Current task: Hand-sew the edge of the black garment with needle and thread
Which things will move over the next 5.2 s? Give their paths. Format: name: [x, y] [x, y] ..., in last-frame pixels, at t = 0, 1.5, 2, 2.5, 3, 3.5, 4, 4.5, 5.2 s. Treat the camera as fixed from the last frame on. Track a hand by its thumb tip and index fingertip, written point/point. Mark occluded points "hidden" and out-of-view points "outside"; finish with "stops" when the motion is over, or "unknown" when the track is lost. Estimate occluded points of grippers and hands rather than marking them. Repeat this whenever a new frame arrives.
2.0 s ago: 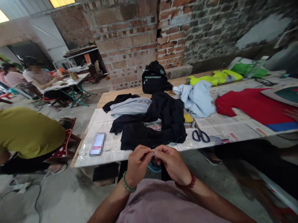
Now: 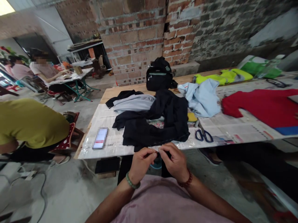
sewing needle with light thread: [157, 152] [157, 151] [157, 150] [156, 150] [154, 148] [154, 149] [153, 152] [148, 149] [156, 156]
left hand: [157, 154]/[157, 154] [159, 154]/[161, 152] [158, 154]/[160, 152] [157, 154]/[161, 153] [156, 153]/[160, 150] [154, 154]/[156, 155] [152, 152]/[156, 153] [139, 145]/[141, 145] [135, 148]/[137, 148]
right hand: [161, 151]/[159, 151] [160, 150]/[157, 149] [160, 150]/[157, 150] [158, 151]/[156, 150] [157, 148]/[155, 149] [155, 149]/[153, 149] [155, 154]/[154, 156] [159, 156]/[158, 158] [181, 168]/[181, 169]

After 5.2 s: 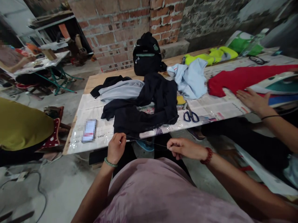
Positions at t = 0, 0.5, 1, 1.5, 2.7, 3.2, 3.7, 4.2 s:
sewing needle with light thread: [146, 142] [150, 145] [148, 142] [147, 135] [152, 105] [147, 102] [149, 126] [156, 97]
left hand: [125, 137]/[126, 137] [120, 139]/[121, 138] [110, 132]/[110, 132] [104, 123]/[104, 122] [102, 127]/[103, 127] [105, 132]/[105, 132] [109, 136]/[110, 133] [109, 118]/[108, 118]
right hand: [169, 149]/[169, 150] [181, 154]/[172, 145] [190, 156]/[180, 143] [196, 151]/[187, 138] [216, 87]/[214, 85] [221, 55]/[221, 54] [219, 37]/[215, 36] [175, 76]/[165, 78]

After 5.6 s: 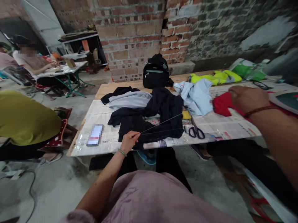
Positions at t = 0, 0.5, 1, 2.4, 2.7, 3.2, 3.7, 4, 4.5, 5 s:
sewing needle with light thread: [168, 120] [175, 130] [172, 135] [140, 142] [137, 137] [135, 139] [134, 140] [134, 137] [147, 140] [138, 135]
left hand: [139, 134]/[141, 135] [147, 138]/[150, 136] [146, 153]/[148, 157] [131, 142]/[132, 140] [131, 140]/[134, 136] [131, 140]/[133, 139] [131, 140]/[133, 139] [128, 140]/[131, 135] [122, 141]/[122, 137] [134, 139]/[136, 132]
right hand: [232, 93]/[230, 90] [266, 94]/[264, 89] [194, 146]/[184, 142] [146, 140]/[145, 143] [141, 135]/[140, 137] [139, 137]/[138, 139] [136, 139]/[135, 140] [137, 140]/[136, 136] [159, 150]/[158, 149] [140, 139]/[141, 132]

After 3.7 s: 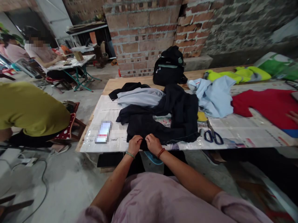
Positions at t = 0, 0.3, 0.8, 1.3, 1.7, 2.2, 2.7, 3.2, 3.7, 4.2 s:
sewing needle with light thread: [144, 139] [144, 137] [158, 141] [148, 135] [147, 137] [149, 138] [148, 138] [152, 138] [154, 136] [169, 141]
left hand: [140, 139]/[143, 138] [138, 140]/[141, 134] [132, 141]/[132, 136] [144, 138]/[146, 131] [144, 140]/[146, 135] [145, 139]/[147, 139] [145, 138]/[147, 138] [145, 137]/[147, 138] [135, 133]/[136, 134] [168, 142]/[172, 137]
right hand: [147, 139]/[145, 140] [148, 140]/[146, 136] [172, 154]/[170, 152] [151, 139]/[151, 132] [149, 141]/[149, 132] [160, 141]/[158, 135] [151, 141]/[149, 138] [159, 140]/[158, 140] [174, 141]/[173, 142] [171, 142]/[171, 144]

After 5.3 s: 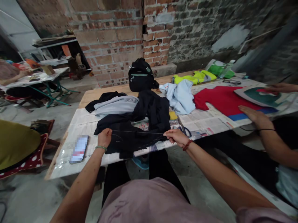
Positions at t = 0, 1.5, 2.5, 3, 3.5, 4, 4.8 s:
sewing needle with light thread: [138, 132] [138, 141] [138, 140] [132, 138] stops
dark-handled scissors: [183, 128] [183, 128] [183, 128] [184, 128] [182, 128] [182, 141] [182, 169]
left hand: [111, 131]/[112, 132] [158, 147]/[158, 149] [148, 146]/[148, 148] [147, 146]/[148, 148] [148, 152]/[149, 155] [148, 155]/[149, 158] [148, 155]/[150, 158]
right hand: [164, 135]/[164, 135] [163, 145]/[163, 147] [172, 139]/[171, 140] [186, 130]/[187, 127] [181, 133]/[184, 129] unknown

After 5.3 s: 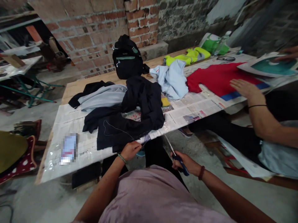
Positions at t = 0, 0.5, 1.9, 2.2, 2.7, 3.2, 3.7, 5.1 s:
sewing needle with light thread: [122, 131] [123, 131] [122, 131] [122, 130] [121, 130] [121, 130] [121, 130] [119, 136]
dark-handled scissors: [176, 155] [171, 158] [163, 151] [168, 149] [182, 149] [178, 112] [179, 115] [179, 115]
left hand: [141, 147]/[143, 150] [141, 147]/[143, 150] [141, 149]/[142, 152] [139, 144]/[139, 146] [139, 143]/[139, 145] [139, 143]/[140, 145] [139, 143]/[140, 145] [132, 156]/[136, 157]
right hand: [173, 162]/[172, 157] [169, 165]/[167, 159] [161, 156]/[161, 153] [170, 155]/[168, 149] [175, 148]/[172, 138] [176, 115]/[182, 112] [166, 117]/[168, 116] [134, 151]/[134, 151]

